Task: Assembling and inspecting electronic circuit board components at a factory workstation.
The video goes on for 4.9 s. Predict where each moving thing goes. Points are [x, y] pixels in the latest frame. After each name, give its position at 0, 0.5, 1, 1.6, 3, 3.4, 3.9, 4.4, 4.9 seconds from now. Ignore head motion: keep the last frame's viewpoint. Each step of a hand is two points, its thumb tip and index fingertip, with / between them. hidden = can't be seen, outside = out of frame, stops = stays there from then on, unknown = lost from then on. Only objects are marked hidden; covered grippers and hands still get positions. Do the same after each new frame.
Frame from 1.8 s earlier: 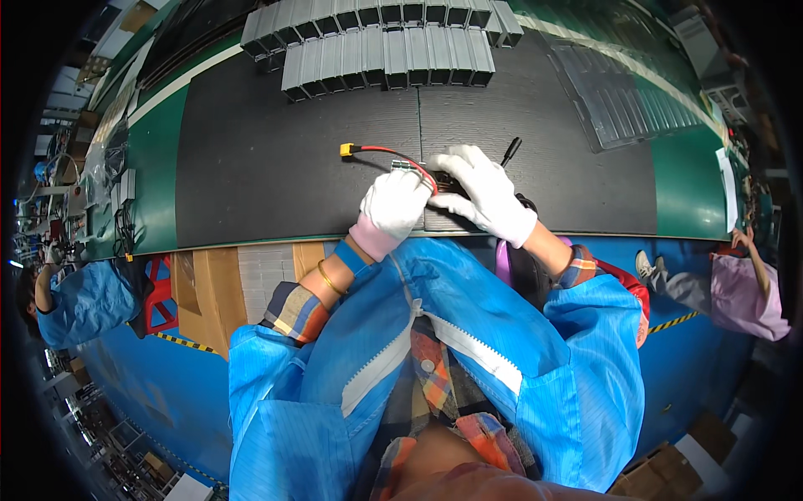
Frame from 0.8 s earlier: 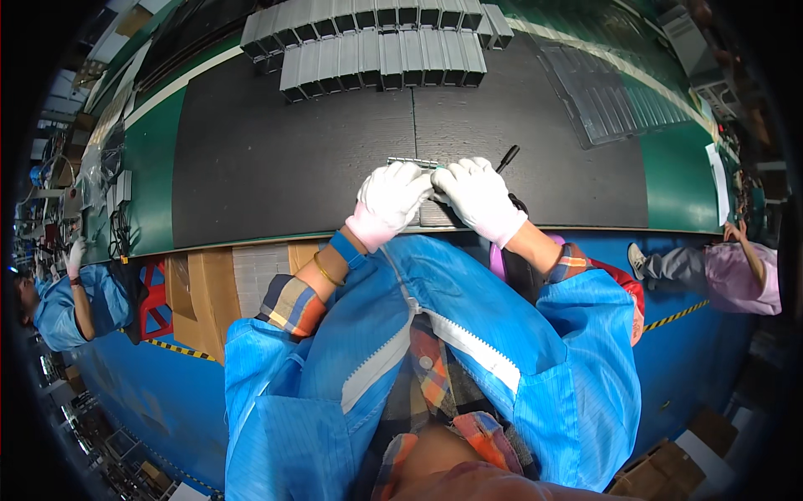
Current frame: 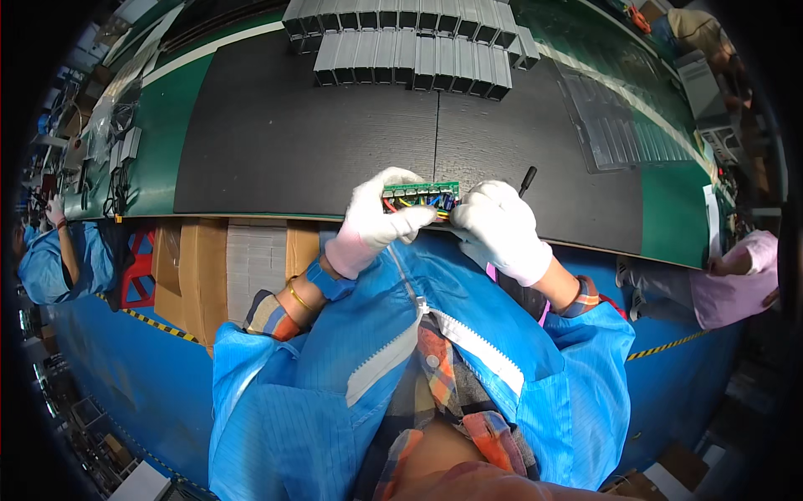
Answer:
green circuit board with wires: [422, 199] [424, 215] [430, 193] [440, 215] [427, 220] [428, 222] [426, 227] [425, 217] [427, 217]
left hand: [429, 215]/[423, 190] [423, 237]/[422, 204] [426, 206]/[427, 158] [422, 197]/[429, 228] [437, 203]/[441, 220] [437, 214]/[440, 211] [452, 205]/[443, 222] [428, 186]/[440, 200] [419, 236]/[416, 199]
right hand: [452, 236]/[460, 222] [432, 249]/[460, 234] [437, 227]/[460, 207] [454, 250]/[472, 192] [441, 251]/[458, 200] [439, 254]/[457, 207] [438, 255]/[456, 210] [440, 247]/[463, 212] [441, 250]/[461, 211]

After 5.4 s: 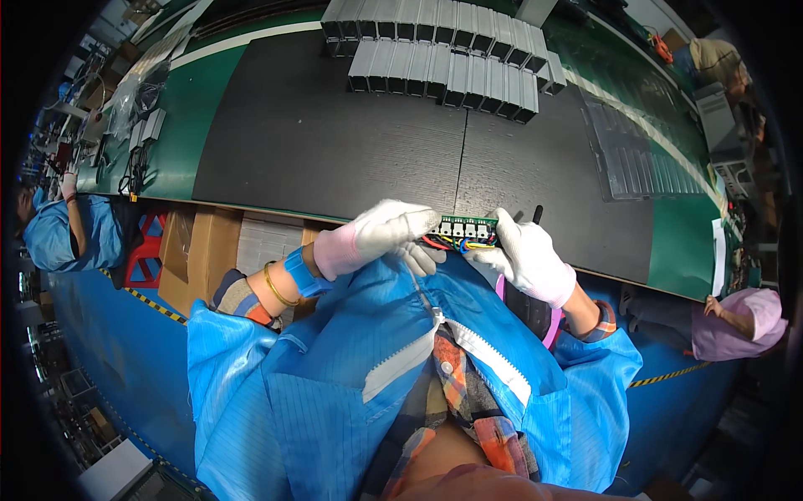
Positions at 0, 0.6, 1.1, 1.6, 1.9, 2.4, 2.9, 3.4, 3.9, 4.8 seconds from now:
green circuit board with wires: [459, 232] [464, 231] [491, 231] [479, 223] [448, 213] [455, 203] [455, 201] [451, 197] [445, 203] [441, 192]
silver aluminum housing: [360, 65] [360, 65] [360, 65] [346, 135] [363, 165] [395, 182] [399, 181] [398, 178] [404, 181] [433, 192]
left hand: [433, 218]/[445, 240] [440, 219]/[447, 240] [360, 99]/[344, 78] [314, 156]/[318, 139] [373, 189]/[364, 129] [390, 221]/[393, 162] [367, 213]/[392, 156] [367, 211]/[390, 152] [370, 212]/[398, 168] [387, 225]/[417, 170]
right hand: [469, 261]/[492, 223] [471, 262]/[492, 218] [497, 257]/[521, 241] [486, 244]/[506, 233] [458, 233]/[482, 227] [466, 225]/[480, 224] [465, 225]/[482, 220] [464, 221]/[482, 218] [455, 230]/[480, 197] [440, 219]/[462, 191]

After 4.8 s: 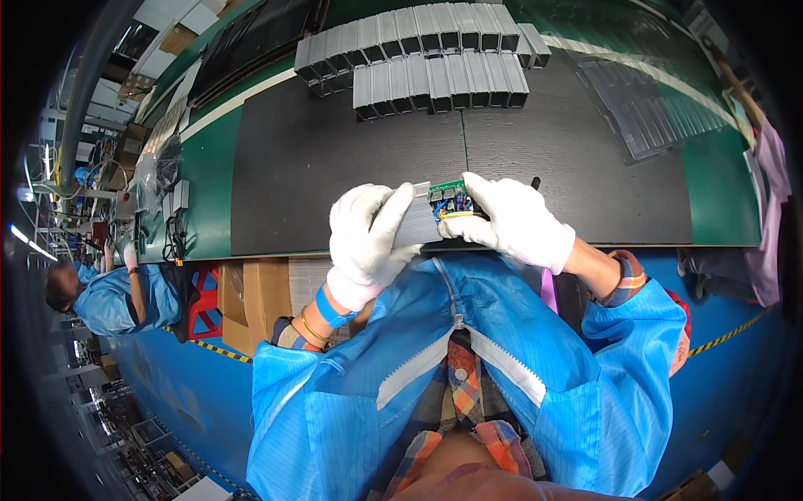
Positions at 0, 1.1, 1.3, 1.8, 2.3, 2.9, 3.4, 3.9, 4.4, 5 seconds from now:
green circuit board with wires: [444, 204] [434, 201] [431, 187] hidden hidden hidden hidden hidden hidden hidden
silver aluminum housing: [409, 217] [413, 208] [411, 194] [285, 163] [210, 185] [190, 193] [189, 186] stops
black mesh pouch with strap: [568, 297] [568, 297] [568, 297] [568, 297] [568, 297] [568, 297] [568, 297] [587, 299] [576, 290] [582, 302]
left hand: [405, 246]/[409, 191] [442, 244]/[413, 177] [439, 232]/[405, 163] [313, 160]/[314, 147] [228, 181]/[212, 176] [209, 196]/[206, 184] [217, 207]/[218, 195] [342, 158]/[343, 136] [388, 229]/[397, 211] [534, 252]/[526, 219]
right hand: [445, 231]/[467, 196] [438, 205]/[407, 190] [435, 187]/[410, 167] [337, 200]/[333, 109] [381, 203]/[379, 163] [373, 208]/[372, 180] [536, 203]/[541, 186] [642, 311]/[634, 305] [581, 276]/[577, 274] [538, 261]/[518, 249]

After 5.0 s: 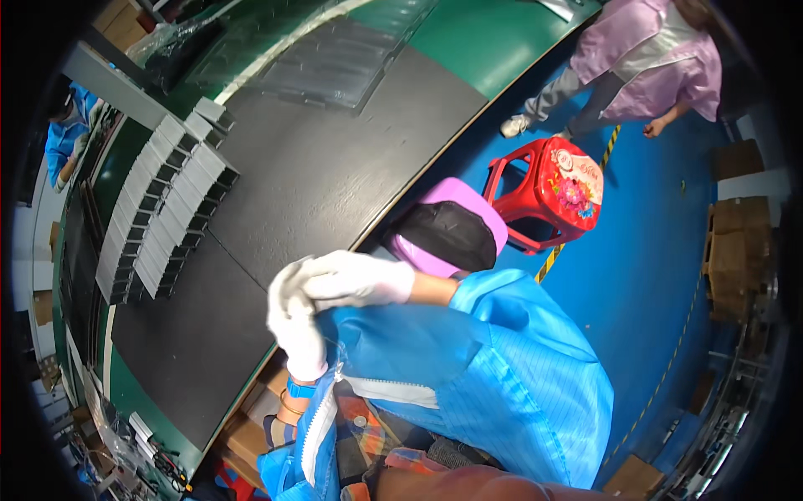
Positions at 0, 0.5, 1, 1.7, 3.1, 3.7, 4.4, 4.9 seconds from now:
white work glove: [339, 281] [230, 298] [315, 151] [303, 227] hidden [307, 238] [301, 233] [308, 232]
left hand: [302, 295]/[293, 265] [176, 305]/[182, 286] [315, 258]/[318, 230] [278, 233]/[283, 220] [404, 252]/[407, 220] [393, 247]/[392, 213] [355, 230]/[345, 196] [302, 230]/[290, 203]
right hand: [314, 296]/[295, 301] [283, 280]/[266, 233] [317, 106]/[306, 120] [289, 225]/[300, 209] [277, 195]/[281, 191] [549, 478]/[642, 382] outside outside

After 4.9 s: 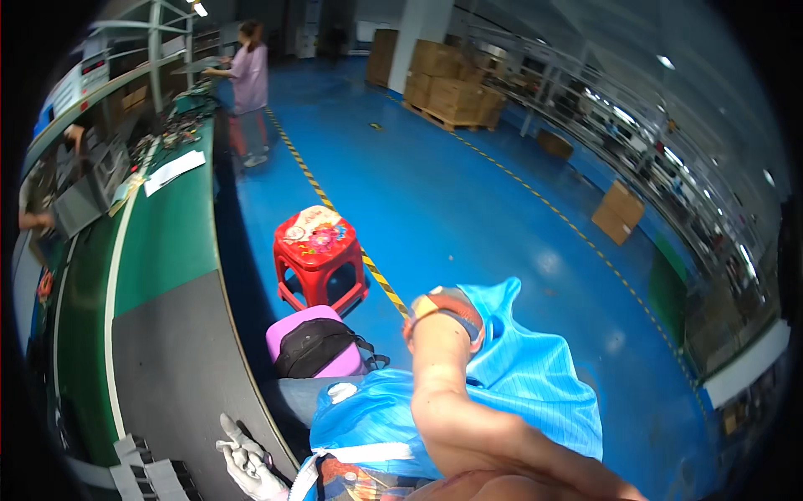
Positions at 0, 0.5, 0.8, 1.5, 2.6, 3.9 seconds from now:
white work glove: [242, 442] [243, 447] [242, 446] [240, 443] [207, 455] [204, 464]
left hand: [237, 443]/[216, 442] [252, 465]/[225, 455] [255, 462]/[231, 456] [257, 459]/[233, 454] [217, 459]/[199, 450] [195, 464]/[189, 452]
right hand: [496, 485]/[529, 459] [496, 472]/[521, 454] [460, 442]/[463, 422] [384, 447]/[380, 442] [327, 366]/[305, 342] [316, 368]/[297, 344]

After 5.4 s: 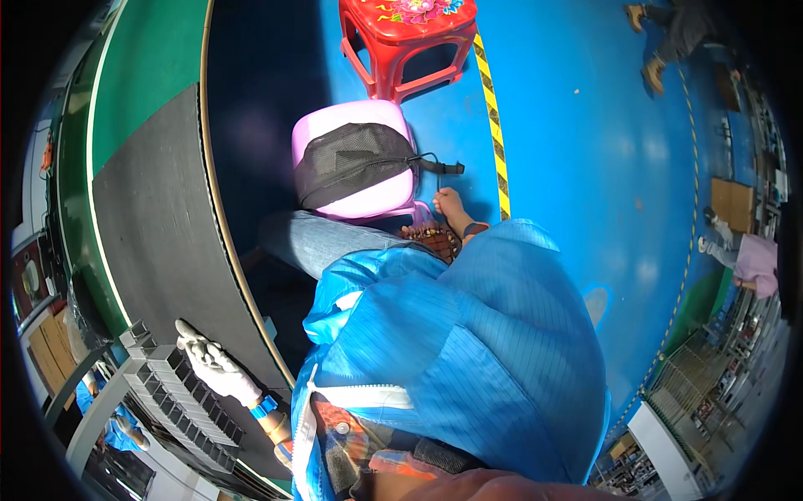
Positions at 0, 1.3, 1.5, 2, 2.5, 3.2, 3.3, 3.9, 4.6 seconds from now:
left hand: [200, 348]/[184, 331] [197, 354]/[182, 335] [197, 352]/[180, 336] [202, 351]/[187, 339] [199, 348]/[180, 334] [188, 360]/[183, 331] [189, 362]/[183, 335] [190, 357]/[183, 333] [194, 351]/[192, 346]
right hand: [433, 193]/[433, 193] [451, 187]/[456, 186] [447, 186]/[455, 184] [464, 193]/[466, 182] [433, 175]/[430, 178] [434, 159]/[428, 165] [428, 155]/[423, 169] [409, 131]/[407, 126] [350, 171]/[331, 154]

